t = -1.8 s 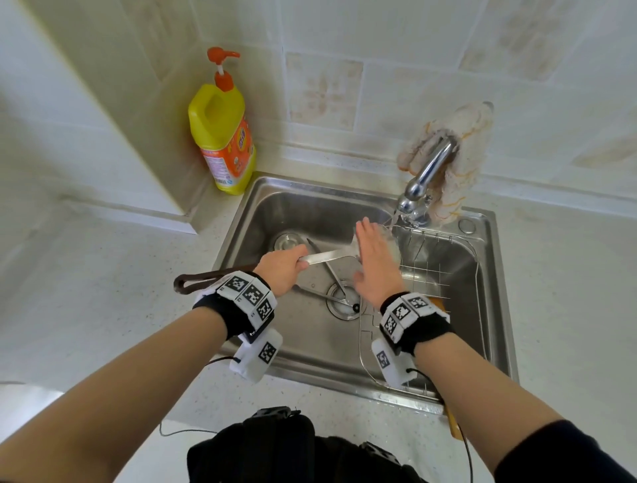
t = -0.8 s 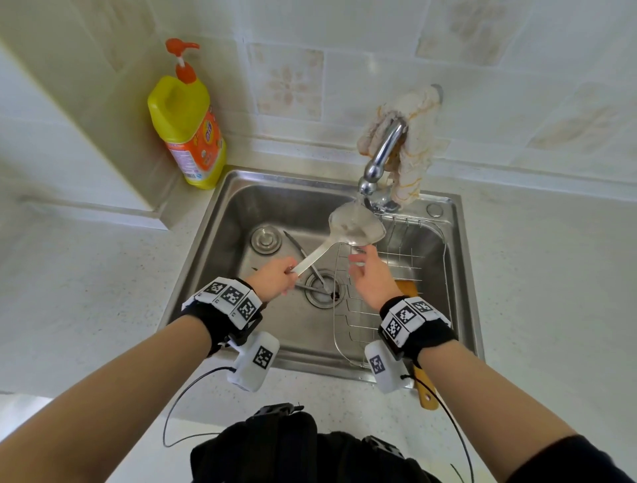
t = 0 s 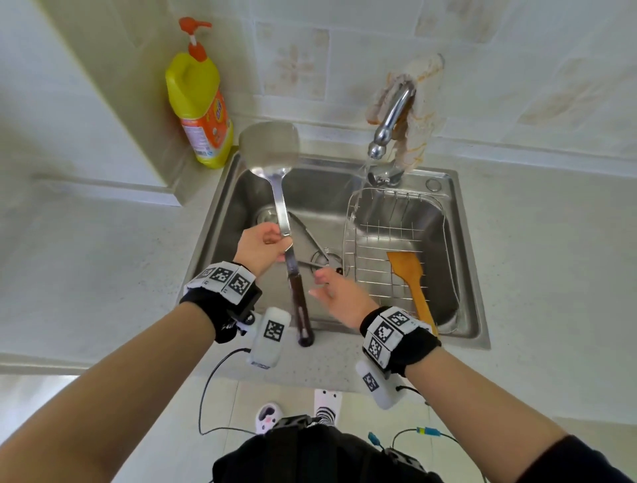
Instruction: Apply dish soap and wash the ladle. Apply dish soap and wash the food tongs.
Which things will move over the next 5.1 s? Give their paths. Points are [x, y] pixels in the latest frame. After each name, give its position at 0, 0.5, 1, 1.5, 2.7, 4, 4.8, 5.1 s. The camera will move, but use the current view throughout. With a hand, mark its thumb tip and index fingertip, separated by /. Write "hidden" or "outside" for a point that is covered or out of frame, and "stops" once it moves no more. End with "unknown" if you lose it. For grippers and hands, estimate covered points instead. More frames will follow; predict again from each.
steel ladle with brown handle: [285, 225] [200, 50] [236, 37] [234, 50] hidden hidden hidden hidden
left hand: [288, 242]/[286, 238] [205, 117]/[205, 126] [190, 114]/[189, 121] [187, 109]/[185, 111] [251, 122]/[259, 119] [345, 261]/[356, 254] [336, 280]/[352, 266] [327, 249]/[338, 232]
right hand: [310, 288]/[312, 274] [261, 133]/[267, 132] [267, 95]/[276, 87] [255, 106]/[268, 99] [314, 102]/[293, 125] [371, 271]/[344, 259] [369, 269]/[337, 264] [350, 229]/[320, 232]

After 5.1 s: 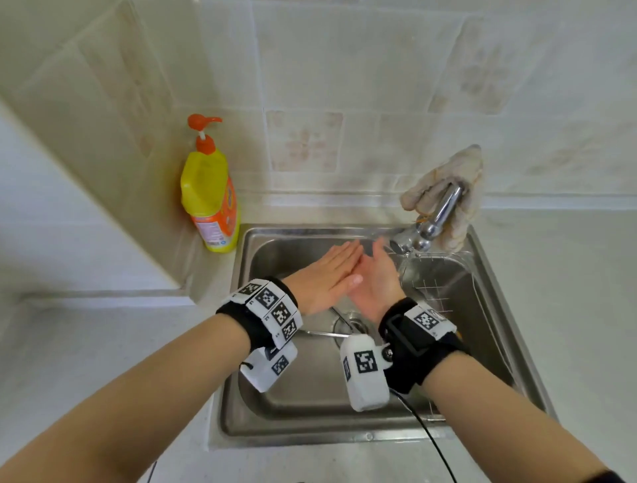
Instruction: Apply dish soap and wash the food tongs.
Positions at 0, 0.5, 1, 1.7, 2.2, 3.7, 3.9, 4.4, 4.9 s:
steel food tongs: [332, 327] [332, 327] [216, 259] [263, 285] [311, 309] [304, 285] [311, 272] [340, 295] [350, 291]
left hand: [359, 275]/[359, 244] [302, 279]/[303, 285] [230, 264]/[232, 254] [245, 275]/[244, 276] [262, 287]/[266, 288] [283, 280]/[300, 287] [292, 292]/[306, 288] [308, 293]/[323, 297] [312, 290]/[332, 297]
right hand: [375, 239]/[335, 247] [351, 259]/[345, 266] [341, 232]/[343, 222] [344, 243]/[346, 250] [308, 294]/[319, 276] [304, 261]/[296, 238] [333, 282]/[277, 260] [338, 270]/[303, 231] [364, 239]/[333, 194]

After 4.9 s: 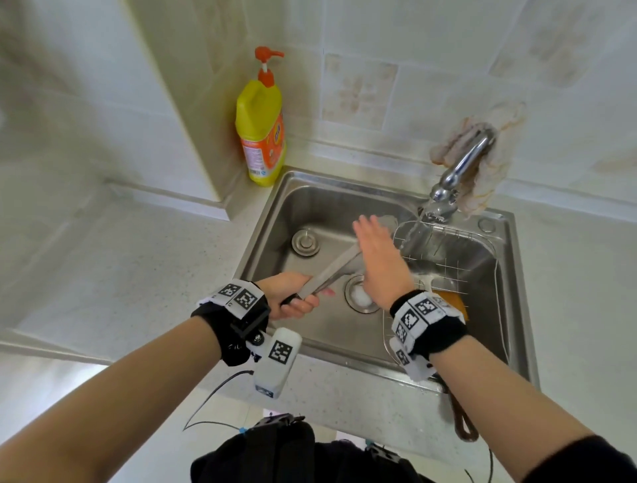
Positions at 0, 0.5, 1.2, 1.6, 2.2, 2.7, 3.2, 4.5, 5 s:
steel food tongs: [336, 265] [313, 270] [317, 275] [304, 271] [336, 242] [333, 262] [338, 263] [350, 262] [350, 257]
left hand: [318, 286]/[332, 296] [292, 280]/[306, 291] [298, 285]/[311, 296] [284, 286]/[297, 295] [310, 271]/[308, 262] [324, 273]/[315, 267] [337, 271]/[327, 264] [343, 264]/[335, 258] [346, 258]/[337, 253]
right hand: [378, 260]/[363, 211] [345, 276]/[330, 229] [347, 283]/[328, 237] [329, 267]/[324, 224] [327, 265]/[299, 224] [362, 258]/[363, 215] [359, 263]/[353, 218] [392, 267]/[395, 225] [391, 259]/[390, 223]

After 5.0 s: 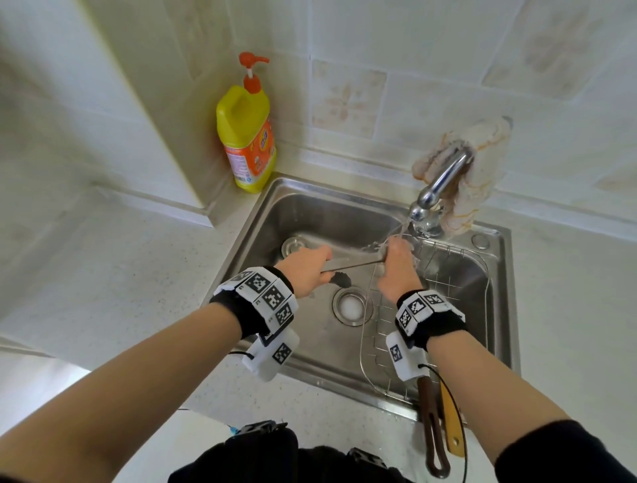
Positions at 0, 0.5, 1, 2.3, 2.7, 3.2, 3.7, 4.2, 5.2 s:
steel food tongs: [336, 270] [347, 271] [352, 251] [410, 267] [401, 266] [369, 242] [352, 259] [328, 251] [316, 267]
left hand: [332, 271]/[324, 263] [342, 269]/[337, 260] [347, 249]/[342, 238] [409, 261]/[407, 250] [396, 263]/[395, 251] [351, 229]/[358, 215] [348, 244]/[343, 241] [319, 249]/[317, 220] [298, 269]/[300, 244]
right hand: [384, 275]/[388, 236] [394, 278]/[394, 240] [390, 270]/[391, 220] [439, 295]/[454, 244] [439, 288]/[438, 268] [383, 259]/[390, 256] [374, 264]/[382, 257] [350, 249]/[355, 242] [345, 259]/[348, 251]

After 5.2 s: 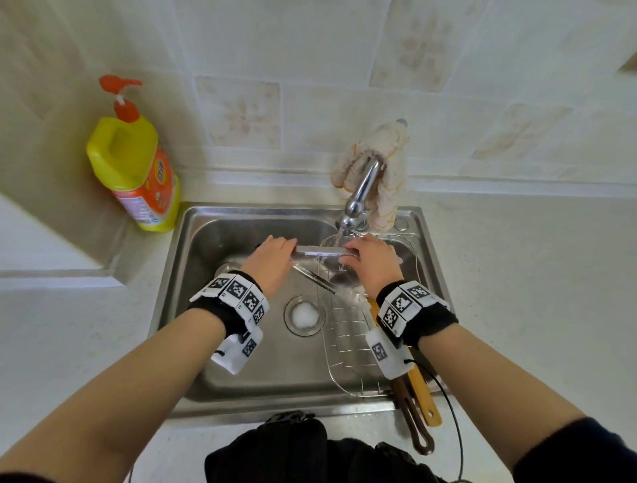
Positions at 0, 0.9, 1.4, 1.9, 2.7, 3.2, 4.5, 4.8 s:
steel food tongs: [313, 259] [264, 307] [228, 303] [240, 294] [259, 280] [265, 274] [267, 292] [277, 290]
left hand: [296, 259]/[299, 237] [248, 280]/[245, 281] [206, 279]/[202, 284] [206, 281]/[205, 286] [240, 284]/[234, 288] [245, 281]/[235, 279] [238, 303]/[238, 300] [261, 300]/[264, 312]
right hand: [339, 253]/[344, 245] [356, 258]/[356, 269] [350, 260]/[351, 263] [338, 263]/[336, 259] [296, 313]/[283, 288] [316, 309]/[312, 276] [370, 282]/[365, 275] [298, 287]/[312, 263]

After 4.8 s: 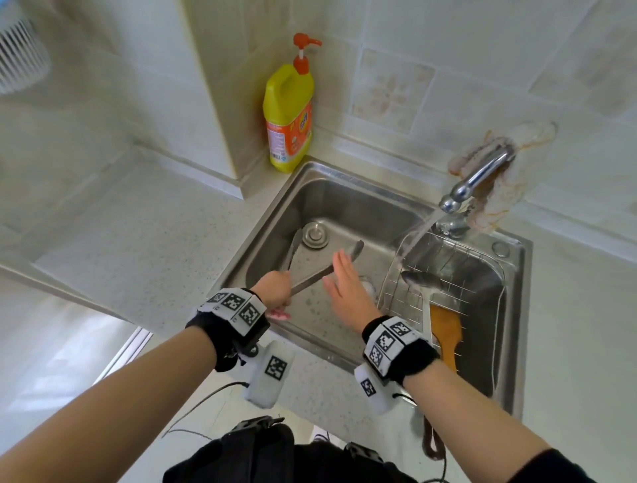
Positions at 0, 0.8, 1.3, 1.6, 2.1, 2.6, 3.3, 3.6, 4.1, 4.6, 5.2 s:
steel food tongs: [303, 273] [326, 257] [305, 284] [307, 286] [308, 284] [318, 279] [344, 280] [331, 288] [365, 273] [382, 243] [376, 255]
left hand: [286, 282]/[291, 294] [299, 283]/[312, 290] [286, 288]/[299, 307] [292, 289]/[304, 305] [297, 287]/[302, 303] [316, 286]/[307, 293] [330, 281]/[343, 288] [321, 290]/[334, 292] [341, 280]/[355, 289] [397, 259]/[385, 257] [343, 279]/[351, 291]
right hand: [325, 271]/[337, 248] [298, 278]/[295, 258] [322, 267]/[320, 255] [318, 272]/[317, 256] [412, 266]/[405, 262] [408, 275]/[411, 261] [364, 302]/[363, 251] [355, 305]/[348, 257] [357, 304]/[342, 256] [388, 256]/[378, 261] [396, 255]/[385, 267]

